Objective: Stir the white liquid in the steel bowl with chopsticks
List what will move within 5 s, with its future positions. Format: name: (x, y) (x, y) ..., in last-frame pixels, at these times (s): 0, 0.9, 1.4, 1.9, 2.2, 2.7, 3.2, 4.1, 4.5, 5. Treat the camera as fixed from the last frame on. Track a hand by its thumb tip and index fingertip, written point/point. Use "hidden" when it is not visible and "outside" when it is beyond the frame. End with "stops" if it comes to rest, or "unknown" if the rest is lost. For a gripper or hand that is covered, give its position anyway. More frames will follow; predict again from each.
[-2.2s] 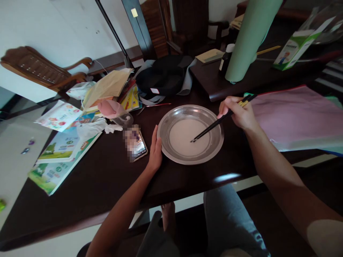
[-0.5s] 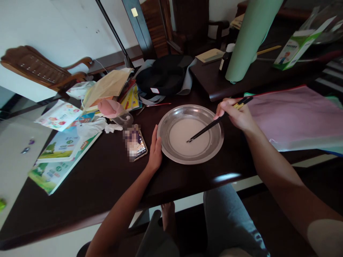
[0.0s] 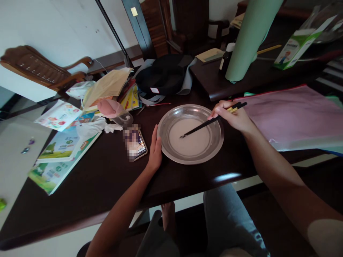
pair of black chopsticks with gold bands: (214, 120) (216, 117) (225, 115) (220, 119) (224, 115) (222, 119) (215, 120) (217, 116) (217, 117) (224, 114)
right hand: (217, 107)/(216, 116) (219, 104)/(218, 115) (224, 100)/(222, 114) (220, 103)/(218, 116) (224, 99)/(222, 113) (222, 102)/(220, 116) (218, 106)/(216, 116) (220, 102)/(219, 114) (220, 103)/(218, 114) (225, 100)/(222, 113)

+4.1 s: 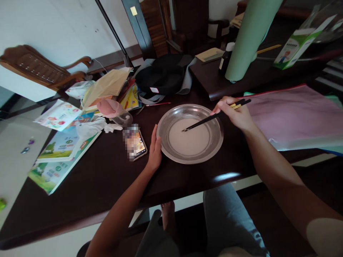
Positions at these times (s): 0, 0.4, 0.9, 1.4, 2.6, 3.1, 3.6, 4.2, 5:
pair of black chopsticks with gold bands: (217, 116) (216, 116) (223, 114) (224, 118) (224, 118) (217, 122) (215, 119) (224, 117) (223, 118)

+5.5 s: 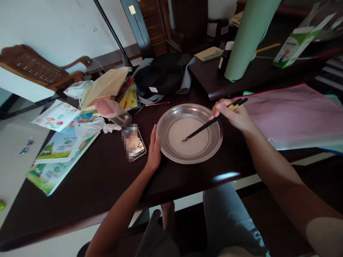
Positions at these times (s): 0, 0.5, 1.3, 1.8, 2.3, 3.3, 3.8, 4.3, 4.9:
pair of black chopsticks with gold bands: (215, 120) (218, 116) (216, 117) (223, 114) (223, 116) (213, 119) (219, 114) (223, 116) (213, 121)
right hand: (218, 103)/(217, 115) (221, 101)/(219, 113) (219, 102)/(218, 114) (224, 97)/(222, 112) (223, 98)/(221, 113) (217, 106)/(214, 116) (221, 101)/(219, 113) (222, 100)/(220, 114) (216, 107)/(215, 117)

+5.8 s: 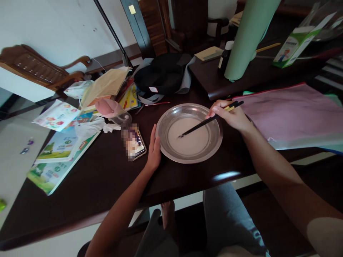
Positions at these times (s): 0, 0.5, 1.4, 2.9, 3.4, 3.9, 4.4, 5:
pair of black chopsticks with gold bands: (211, 119) (210, 119) (211, 119) (221, 116) (216, 120) (213, 120) (211, 121) (211, 118)
right hand: (214, 106)/(213, 116) (213, 107)/(212, 116) (213, 107)/(212, 116) (220, 100)/(219, 113) (216, 104)/(216, 116) (214, 106)/(213, 116) stops

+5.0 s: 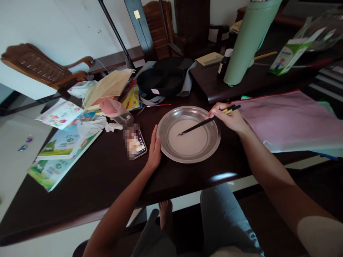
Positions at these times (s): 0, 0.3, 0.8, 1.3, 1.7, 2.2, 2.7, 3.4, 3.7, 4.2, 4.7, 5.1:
pair of black chopsticks with gold bands: (210, 120) (218, 120) (217, 121) (216, 121) (220, 117) (219, 115) (219, 113) (216, 121) (216, 116) (218, 115) (217, 115) (211, 118)
right hand: (212, 109)/(212, 117) (218, 104)/(217, 116) (218, 104)/(216, 116) (217, 104)/(216, 116) (221, 100)/(220, 113) (221, 99)/(220, 112) (220, 100)/(218, 112) (217, 104)/(215, 117) (218, 103)/(216, 114) (219, 102)/(217, 114) (218, 102)/(217, 113) (212, 108)/(212, 117)

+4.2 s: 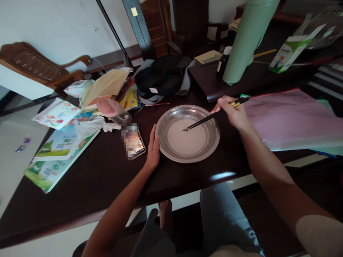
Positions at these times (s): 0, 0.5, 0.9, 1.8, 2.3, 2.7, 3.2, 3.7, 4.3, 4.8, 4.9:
pair of black chopsticks with gold bands: (217, 114) (216, 114) (209, 117) (209, 121) (210, 121) (215, 119) (213, 120) (211, 120) (211, 117) (215, 115) (219, 115)
right hand: (218, 101)/(216, 113) (217, 101)/(216, 112) (211, 107)/(210, 116) (211, 108)/(211, 117) (212, 107)/(211, 117) (217, 102)/(215, 115) (216, 104)/(214, 116) (213, 106)/(212, 117) (214, 105)/(213, 114) (217, 102)/(215, 114) (220, 100)/(217, 113)

